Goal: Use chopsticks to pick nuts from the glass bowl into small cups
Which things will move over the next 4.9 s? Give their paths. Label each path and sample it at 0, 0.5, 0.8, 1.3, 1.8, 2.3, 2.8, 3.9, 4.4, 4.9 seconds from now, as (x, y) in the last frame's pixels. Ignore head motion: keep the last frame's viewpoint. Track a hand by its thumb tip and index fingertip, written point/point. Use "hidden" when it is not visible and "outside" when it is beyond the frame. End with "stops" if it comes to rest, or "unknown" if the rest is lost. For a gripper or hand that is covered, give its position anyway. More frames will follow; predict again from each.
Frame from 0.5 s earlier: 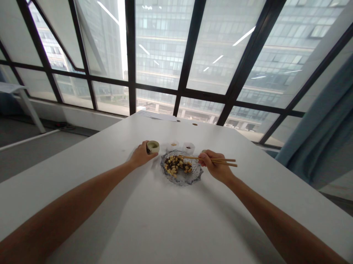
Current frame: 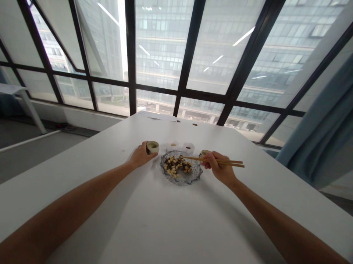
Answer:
pair of wooden chopsticks: (212, 161) (216, 157) (221, 157) (229, 155) (228, 154) (212, 164) (216, 160) (211, 165) (218, 154) (217, 153)
left hand: (156, 153)/(150, 143) (156, 153)/(149, 142) (169, 145)/(164, 134) (189, 152)/(191, 137) (192, 152)/(194, 136) (174, 143)/(173, 137) (156, 146)/(150, 139) (157, 146)/(150, 139) (157, 146)/(151, 140) (160, 154)/(155, 141)
right hand: (206, 152)/(203, 159) (217, 147)/(210, 157) (226, 147)/(216, 156) (234, 146)/(223, 153) (227, 146)/(219, 151) (204, 154)/(202, 167) (208, 149)/(205, 162) (196, 157)/(201, 171) (212, 143)/(210, 155) (215, 142)/(211, 152)

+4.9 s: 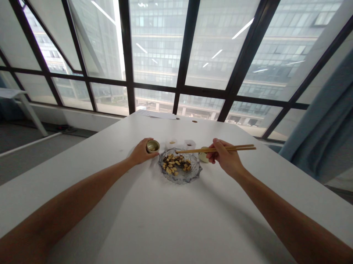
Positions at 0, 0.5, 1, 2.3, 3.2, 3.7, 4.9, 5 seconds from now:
pair of wooden chopsticks: (216, 150) (220, 147) (227, 144) (227, 148) (219, 149) (218, 149) (216, 155) (218, 154)
left hand: (158, 153)/(153, 140) (157, 148)/(151, 139) (174, 146)/(175, 133) (190, 151)/(190, 136) (158, 149)/(150, 138) stops
right hand: (213, 138)/(210, 149) (219, 135)/(215, 145) (227, 132)/(222, 143) (221, 136)/(215, 150) (217, 136)/(214, 148) (212, 143)/(211, 149) (205, 149)/(208, 160) (207, 147)/(210, 159)

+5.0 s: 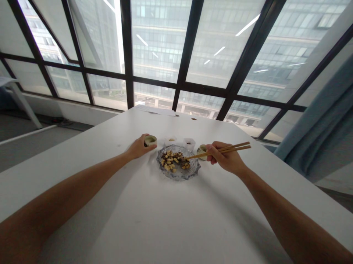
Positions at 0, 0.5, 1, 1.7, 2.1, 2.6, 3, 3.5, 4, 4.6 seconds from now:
pair of wooden chopsticks: (217, 152) (226, 150) (214, 154) (217, 147) (223, 143) (248, 137) (248, 139) (242, 142) (212, 153) (215, 155)
left hand: (156, 146)/(150, 136) (157, 146)/(150, 136) (156, 146)/(150, 136) (157, 148)/(152, 136) (156, 145)/(149, 136) (205, 157)/(202, 143) (205, 162)/(205, 146) (205, 157)/(203, 144) (155, 131)/(154, 131) (154, 138)/(152, 135)
right hand: (206, 145)/(209, 157) (213, 143)/(214, 155) (202, 149)/(205, 159) (213, 136)/(212, 147) (221, 131)/(217, 142) (244, 126)/(239, 137) (245, 127)/(240, 139) (231, 135)/(230, 145) (205, 145)/(204, 155) (202, 147)/(203, 158)

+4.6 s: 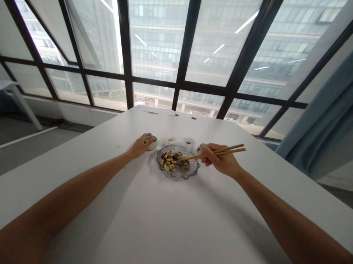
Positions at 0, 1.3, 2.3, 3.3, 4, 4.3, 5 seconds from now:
pair of wooden chopsticks: (214, 154) (211, 154) (208, 169) (210, 165) (200, 168) (206, 161) (212, 162)
left hand: (154, 138)/(151, 135) (154, 139)/(152, 135) (153, 138)/(151, 135) (153, 138)/(151, 135) (154, 139)/(152, 135) (154, 139)/(152, 135) (157, 145)/(150, 135)
right hand: (201, 146)/(202, 157) (202, 144)/(200, 156) (201, 160)/(198, 171) (204, 156)/(198, 164) (190, 164)/(189, 168) (205, 151)/(200, 160) (215, 152)/(208, 159)

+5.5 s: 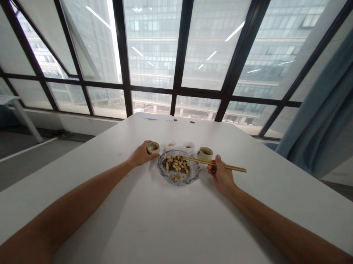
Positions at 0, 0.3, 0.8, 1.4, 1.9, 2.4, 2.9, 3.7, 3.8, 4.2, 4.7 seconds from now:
pair of wooden chopsticks: (214, 164) (214, 164) (212, 175) (211, 165) (214, 164) (226, 156) (226, 157) (206, 166) (213, 164) (209, 164) (214, 166)
left hand: (159, 154)/(153, 143) (159, 154)/(153, 142) (159, 155)/(153, 142) (157, 156)/(154, 142) (157, 148)/(149, 139) (189, 149)/(185, 137) (191, 153)/(192, 137) (155, 144)/(153, 138) (153, 145)/(149, 138) (156, 147)/(149, 140) (157, 151)/(148, 142)
right hand: (217, 154)/(211, 161) (216, 155)/(209, 162) (205, 167)/(201, 175) (214, 155)/(207, 163) (215, 154)/(209, 161) (232, 148)/(222, 154) (228, 149)/(219, 154) (198, 160)/(201, 170) (201, 157)/(201, 165) (200, 158)/(199, 163) (213, 156)/(208, 163)

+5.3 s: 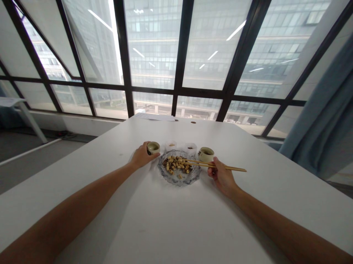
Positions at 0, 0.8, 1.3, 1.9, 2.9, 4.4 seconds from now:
pair of wooden chopsticks: (215, 166) (212, 166) (211, 166) (217, 160) (212, 157) (215, 167)
left hand: (159, 153)/(151, 143) (158, 156)/(154, 143) (157, 152)/(149, 142) (175, 147)/(171, 135) (160, 145)/(156, 139) (157, 147)/(150, 140)
right hand: (213, 155)/(211, 163) (208, 158)/(205, 165) (209, 157)/(206, 165) (218, 151)/(211, 158) (201, 151)/(203, 161) (219, 156)/(212, 165)

